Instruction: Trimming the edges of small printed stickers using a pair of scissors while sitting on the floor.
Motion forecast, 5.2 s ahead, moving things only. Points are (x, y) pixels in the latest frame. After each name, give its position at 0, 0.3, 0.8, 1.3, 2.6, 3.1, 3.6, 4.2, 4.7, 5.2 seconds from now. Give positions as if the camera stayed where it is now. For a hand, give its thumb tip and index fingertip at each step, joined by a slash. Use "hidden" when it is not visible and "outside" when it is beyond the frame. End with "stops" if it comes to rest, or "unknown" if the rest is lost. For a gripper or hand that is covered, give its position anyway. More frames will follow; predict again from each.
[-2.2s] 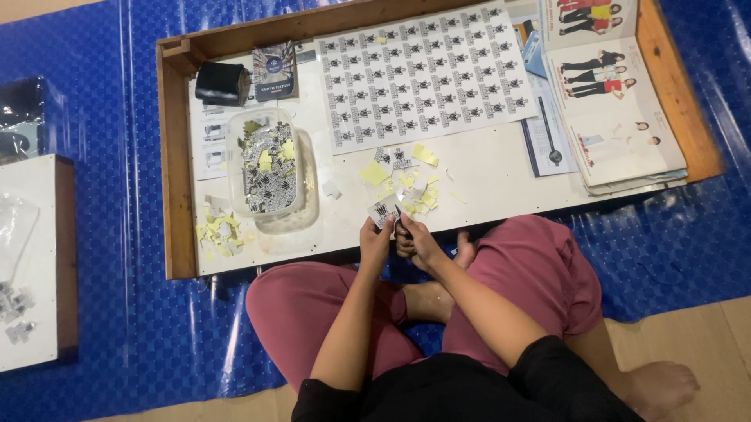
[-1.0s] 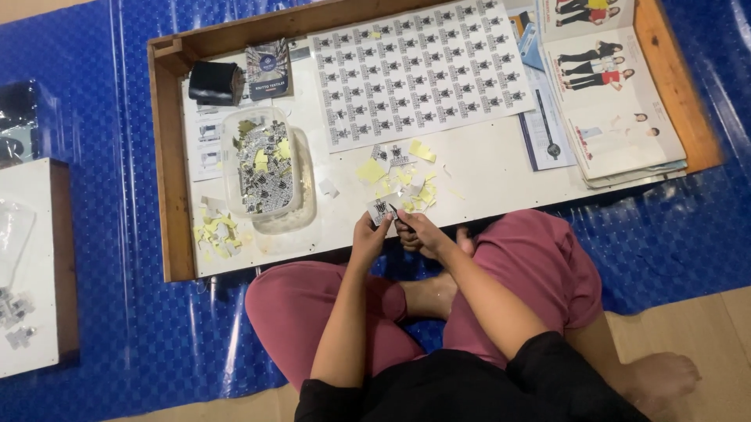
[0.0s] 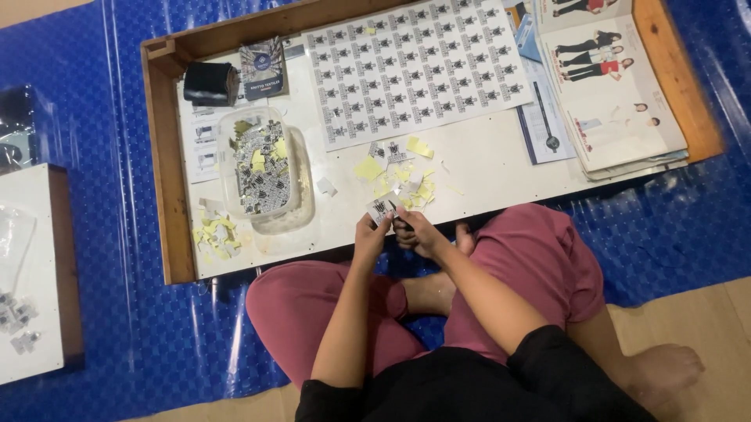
left hand: (391, 214)/(387, 221) (390, 213)/(389, 220) (390, 215)/(388, 221) (393, 224)/(388, 227) (385, 227)/(383, 226) (387, 229)/(385, 228) (388, 216)/(389, 219) (390, 221)/(388, 222) stops

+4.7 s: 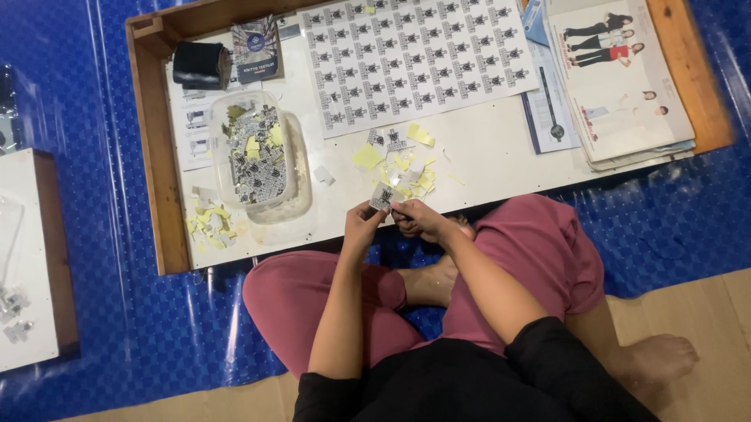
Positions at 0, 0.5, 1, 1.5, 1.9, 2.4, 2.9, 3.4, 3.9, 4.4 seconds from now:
left hand: (388, 210)/(386, 211) (389, 210)/(388, 212) (387, 207)/(378, 220) (387, 209)/(384, 214) (392, 215)/(382, 229) (391, 217)/(382, 233) (392, 210)/(389, 212) (382, 206)/(380, 203) (384, 207)/(382, 207) (389, 212)/(383, 211)

